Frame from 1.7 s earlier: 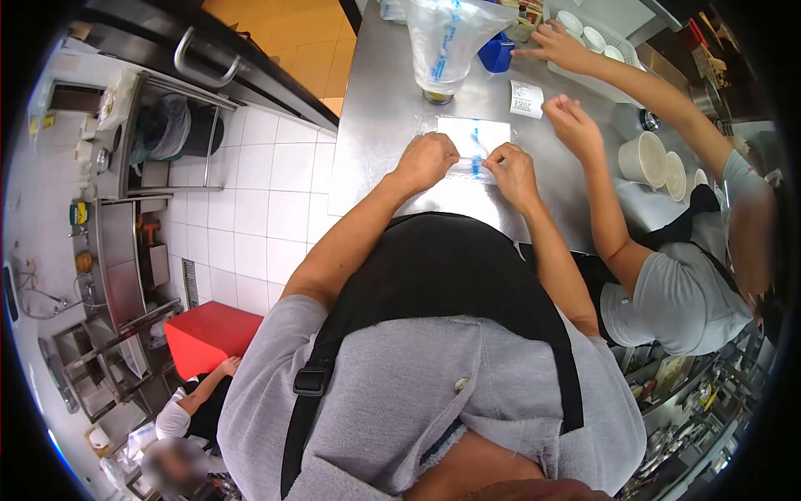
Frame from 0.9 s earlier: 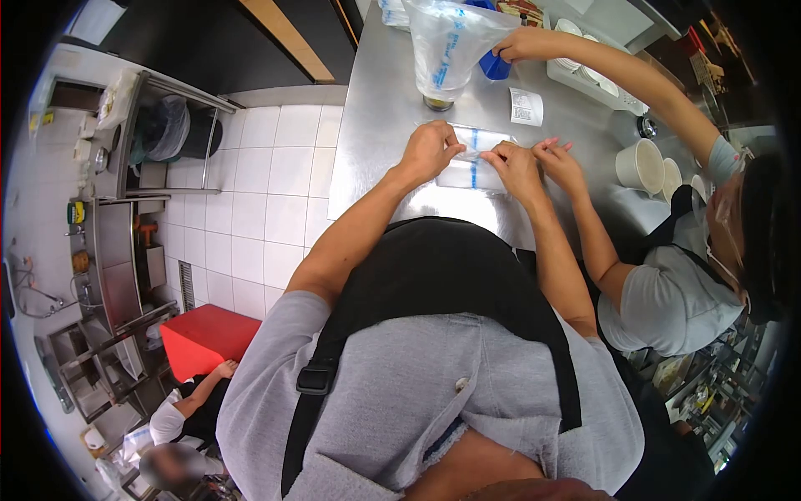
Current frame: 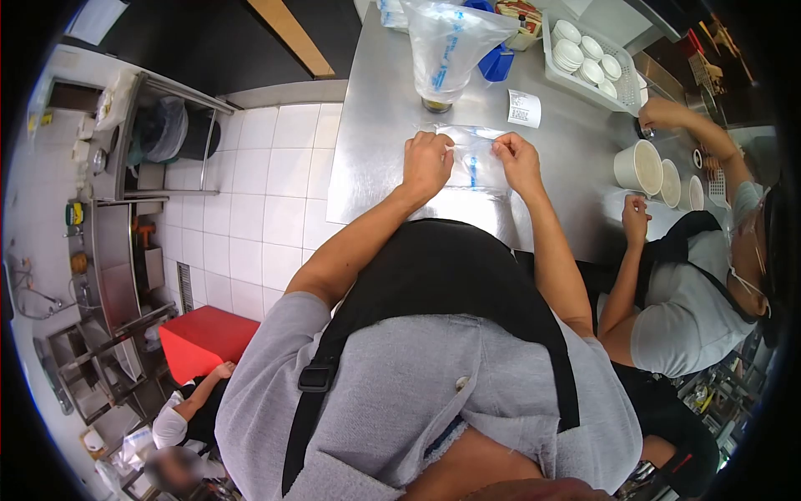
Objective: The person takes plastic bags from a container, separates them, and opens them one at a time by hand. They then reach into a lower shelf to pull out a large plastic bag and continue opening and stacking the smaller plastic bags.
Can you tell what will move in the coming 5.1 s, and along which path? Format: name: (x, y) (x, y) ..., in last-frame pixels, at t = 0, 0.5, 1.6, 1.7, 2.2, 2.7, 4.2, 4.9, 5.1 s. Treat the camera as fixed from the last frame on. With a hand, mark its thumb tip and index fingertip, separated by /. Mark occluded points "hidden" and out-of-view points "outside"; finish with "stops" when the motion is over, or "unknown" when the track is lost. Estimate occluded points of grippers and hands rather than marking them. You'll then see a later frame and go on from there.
clear plastic bag with blue stripe: (473, 152) (494, 127) (472, 144) (484, 135) (445, 86) (445, 15) (452, 51) (460, 42) (460, 42)
left hand: (454, 154)/(453, 148) (473, 186)/(482, 168) (477, 85)/(480, 78) (477, 110)/(476, 105) (404, 8)/(418, 19) (407, 32)/(403, 23) (466, 90)/(439, 50) (457, 163)/(456, 158) (456, 166)/(453, 156)
right hand: (495, 146)/(496, 147) (533, 107)/(530, 105) (519, 111)/(521, 117) (526, 103)/(525, 111) (515, 16)/(506, 21) (481, 48)/(483, 32) (505, 174)/(510, 143) (494, 171)/(493, 164) (488, 168)/(490, 166)

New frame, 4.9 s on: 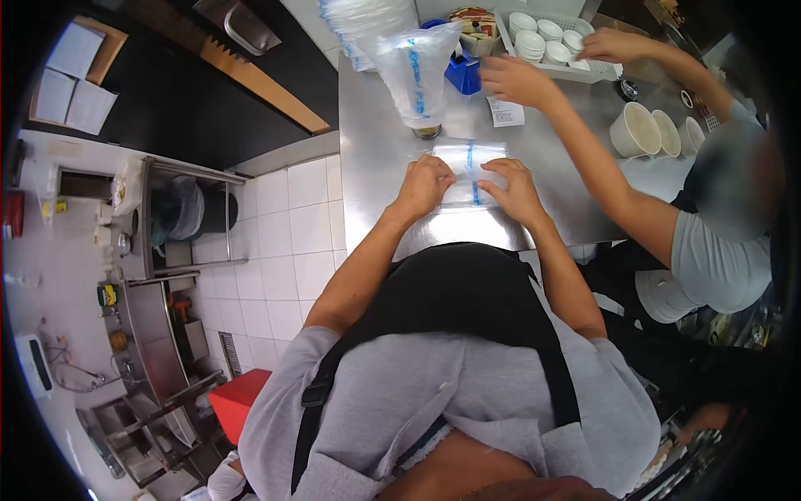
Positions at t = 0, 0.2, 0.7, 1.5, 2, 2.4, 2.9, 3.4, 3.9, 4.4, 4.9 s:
clear plastic bag with blue stripe: (471, 174) (469, 175) (465, 174) (458, 142) (449, 170) (431, 155) (407, 77) (414, 57) (417, 74) stops
left hand: (453, 181)/(452, 177) (454, 184)/(449, 175) (446, 179)/(441, 173) (433, 110)/(429, 110) (412, 100)/(419, 116) (374, 101)/(384, 110) (375, 51)/(382, 53) (425, 79)/(409, 55) (442, 103)/(413, 77) (420, 135)/(392, 118) (458, 196)/(456, 175)
right hand: (490, 178)/(488, 172) (484, 177)/(485, 174) (480, 180)/(484, 176) (487, 95)/(485, 94) (473, 79)/(465, 89) (463, 71)/(452, 88) (446, 45)/(439, 49) (420, 101)/(413, 68) (411, 121)/(426, 83) (483, 142)/(481, 126) (489, 173)/(489, 172)

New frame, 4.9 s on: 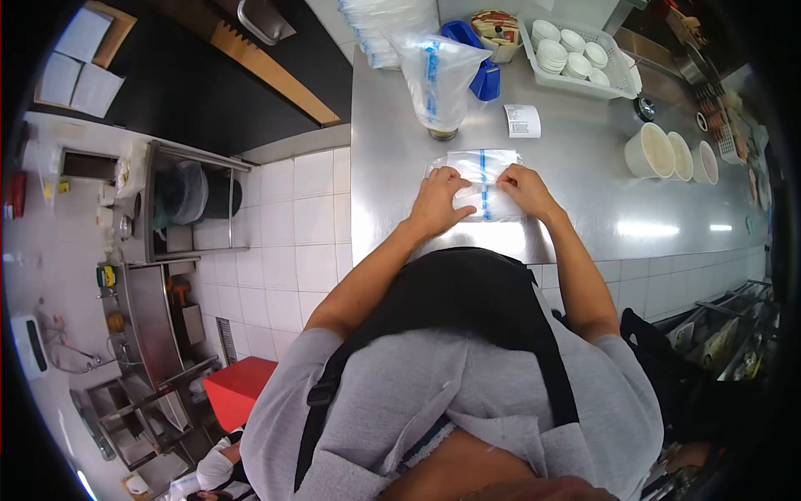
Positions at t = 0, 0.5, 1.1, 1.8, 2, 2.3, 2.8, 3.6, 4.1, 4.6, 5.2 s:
clear plastic bag with blue stripe: (484, 184) (491, 182) (479, 190) (476, 213) (482, 215) (478, 215) (483, 197) (496, 164) (499, 145) (463, 218) (420, 392)
left hand: (469, 207)/(468, 185) (467, 174)/(466, 171) (473, 184)/(472, 180) (471, 189)/(467, 188) (479, 191)/(473, 191) (479, 192)/(473, 191) (476, 183)/(472, 174) (480, 224)/(474, 212) (497, 175)/(473, 139) (490, 186)/(481, 168) (412, 347)/(419, 338)
right hand: (502, 186)/(502, 184) (506, 176)/(506, 173) (502, 175)/(502, 176) (501, 182)/(511, 184) (503, 180)/(514, 184) (500, 185)/(502, 183) (499, 171)/(505, 171) (521, 128)/(520, 127) (524, 97)/(530, 101) (485, 151)/(495, 152) (430, 336)/(431, 330)

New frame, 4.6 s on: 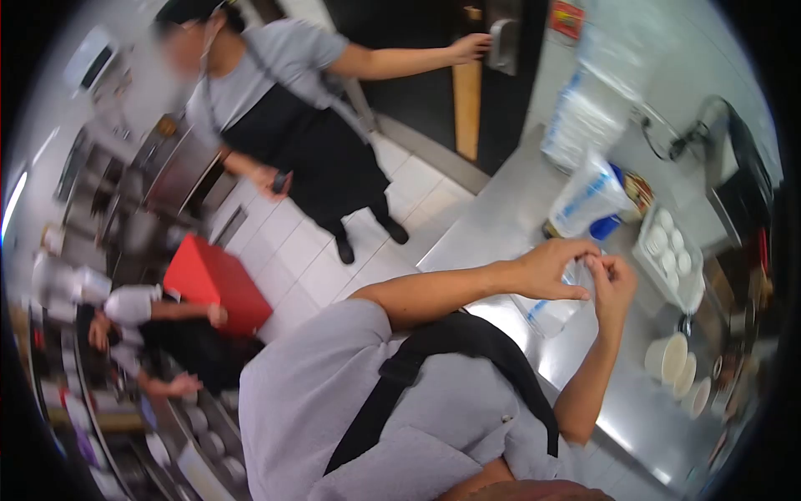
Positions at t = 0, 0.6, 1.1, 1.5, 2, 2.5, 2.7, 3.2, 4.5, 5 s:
clear plastic bag with blue stripe: (577, 278) (446, 363) (379, 377) (347, 381) (322, 383) (403, 407) (424, 411) (425, 415) (416, 428) (406, 432)
left hand: (589, 278)/(591, 265) (445, 347)/(455, 345) (320, 361)/(313, 361) (278, 375)/(271, 376) (326, 372)/(322, 373) (409, 400)/(408, 400) (429, 403)/(428, 401) (477, 422)/(477, 420) (422, 424)/(420, 421) (438, 416)/(441, 411)
right hand: (593, 260)/(595, 266) (463, 349)/(466, 346) (469, 361)/(469, 357) (476, 310)/(479, 305) (475, 344)/(478, 339) (403, 407)/(407, 405) (429, 415)/(427, 417) (426, 421)/(422, 424) (423, 428)/(422, 425) (414, 437)/(411, 436)

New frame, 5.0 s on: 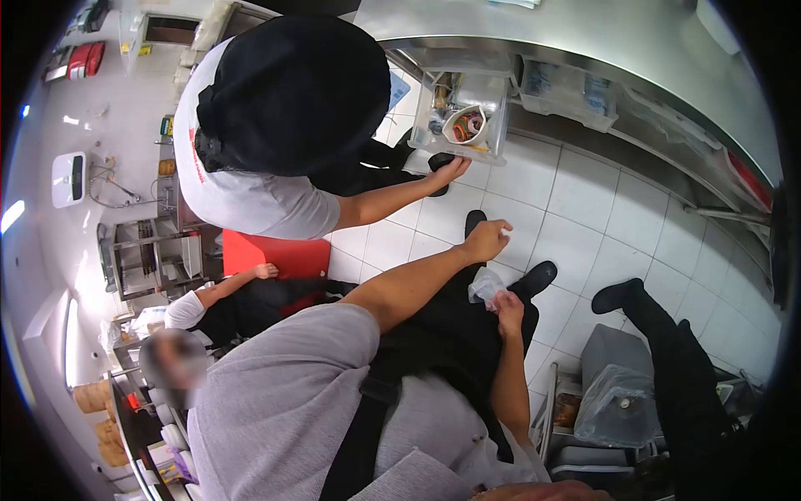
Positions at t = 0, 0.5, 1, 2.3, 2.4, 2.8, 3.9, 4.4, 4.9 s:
clear plastic bag with blue stripe: (486, 288) (498, 256) (497, 253) (513, 246) (516, 246) (532, 242) (516, 270) (502, 281) (519, 284)
translucent plastic drawer holding a blue book: (469, 63) (469, 63) (469, 63) (469, 63) (469, 63) (469, 63) (469, 63) (456, 75) (439, 90)
left hand: (507, 239)/(509, 231) (569, 109)/(570, 101) (565, 65)/(569, 63) (465, 47)/(465, 44) (471, 51)/(472, 49) (561, 154)/(565, 144) (455, 88)/(459, 87) (424, 82)/(451, 85) (407, 131)/(444, 135)
right hand: (498, 291)/(495, 292) (509, 262)/(506, 265) (511, 257)/(507, 259) (528, 244)/(523, 244) (528, 244)/(524, 243) (546, 246)/(542, 243) (528, 278)/(526, 278) (513, 289)/(512, 289) (536, 296)/(534, 299)

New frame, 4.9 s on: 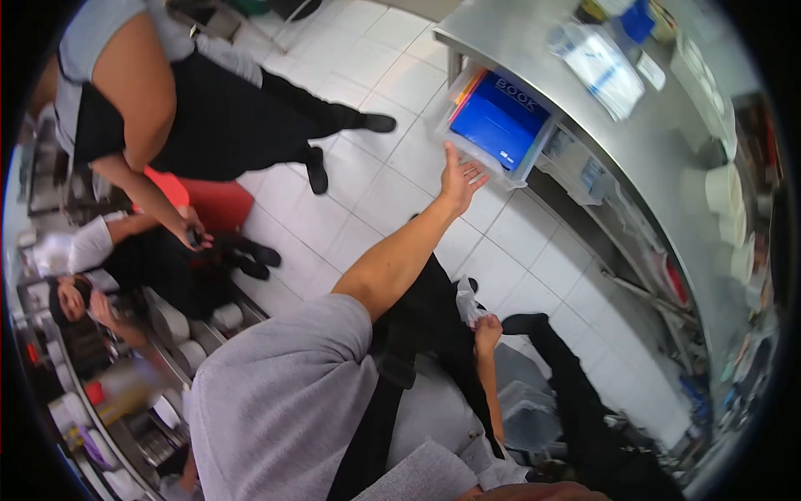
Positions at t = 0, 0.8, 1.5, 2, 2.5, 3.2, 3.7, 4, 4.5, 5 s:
clear plastic bag with blue stripe: (469, 303) (476, 228) (476, 80) outside outside outside outside (572, 35) (636, 203) (632, 192)
translucent plastic drawer holding a blue book: (496, 123) (483, 92) hidden hidden hidden hidden hidden hidden hidden hidden
left hand: (445, 142)/(462, 155) (484, 67)/(512, 74) (393, 94)/(390, 104) unknown
right hand: (482, 316)/(480, 319) (531, 330)/(535, 333) (508, 57)/(504, 65) outside outside unknown

